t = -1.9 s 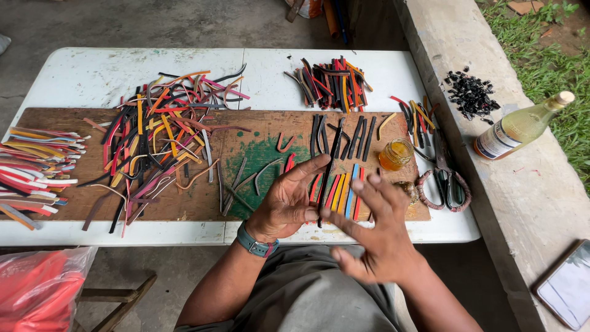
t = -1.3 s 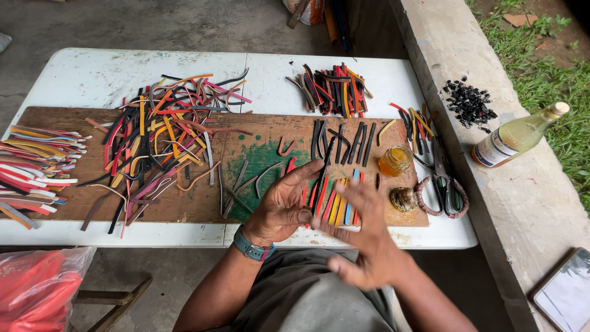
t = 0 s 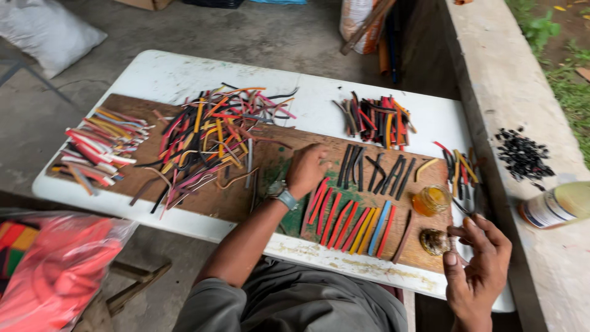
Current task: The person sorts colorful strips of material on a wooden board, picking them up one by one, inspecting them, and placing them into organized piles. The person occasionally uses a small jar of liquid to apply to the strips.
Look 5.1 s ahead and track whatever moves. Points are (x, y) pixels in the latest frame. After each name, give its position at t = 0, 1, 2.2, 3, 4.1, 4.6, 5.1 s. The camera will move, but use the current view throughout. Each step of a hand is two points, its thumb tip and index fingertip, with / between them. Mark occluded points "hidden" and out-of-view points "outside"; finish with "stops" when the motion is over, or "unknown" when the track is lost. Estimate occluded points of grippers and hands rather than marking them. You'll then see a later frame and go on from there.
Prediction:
left hand: (326, 164)/(324, 151) (210, 145)/(204, 138) (205, 140)/(202, 141) (210, 137)/(204, 135) (214, 131)/(221, 118) (206, 140)/(208, 137) (270, 177)/(278, 163)
right hand: (450, 249)/(468, 223) (447, 225)/(469, 210) (448, 227)/(469, 214) (438, 214)/(449, 192) (433, 226)/(441, 202) (444, 218)/(458, 199) (416, 239)/(421, 204)

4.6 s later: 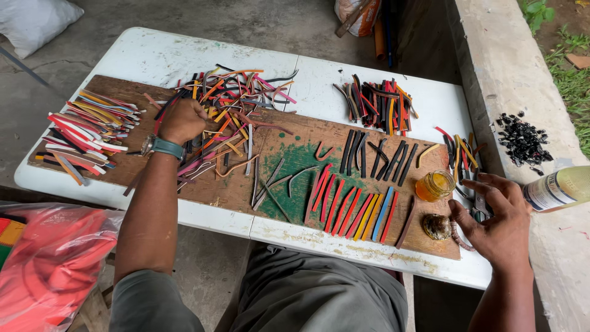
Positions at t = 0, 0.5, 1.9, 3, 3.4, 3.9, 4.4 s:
black strip: hidden (292, 146) (370, 225) (369, 219) (371, 211) (369, 201) (372, 203)
left hand: (204, 124)/(206, 121) (276, 164)/(284, 149) (358, 231)/(379, 202) (356, 226)/(373, 195) (357, 218)/(369, 191) (352, 221)/(362, 194) (361, 218)/(368, 183)
right hand: (453, 206)/(467, 187) (431, 228)/(435, 193) (411, 250)/(399, 201) (386, 253)/(388, 215) (373, 264)/(374, 230) (445, 200)/(452, 185) (431, 250)/(401, 193)

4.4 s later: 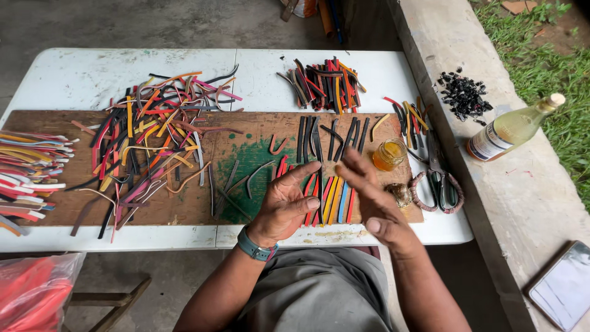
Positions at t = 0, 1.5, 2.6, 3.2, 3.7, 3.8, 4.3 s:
black strip: (321, 186) (318, 187) (286, 157) (295, 138) stops
bent reddish-brown strip: (275, 151) (275, 151) (275, 151) (275, 151) (275, 151) (284, 141) (281, 126)
left hand: (315, 203)/(315, 167) (309, 218)/(317, 164) (284, 179)/(286, 139) (291, 152)/(297, 126) (276, 130)/(270, 132) (279, 135)/(275, 136) (280, 133)/(280, 128)
right hand: (376, 221)/(344, 171) (331, 235)/(325, 198) (381, 182)/(387, 136) (410, 197)/(427, 155) (398, 195)/(414, 158) (391, 188)/(406, 158) (390, 180)/(400, 162)

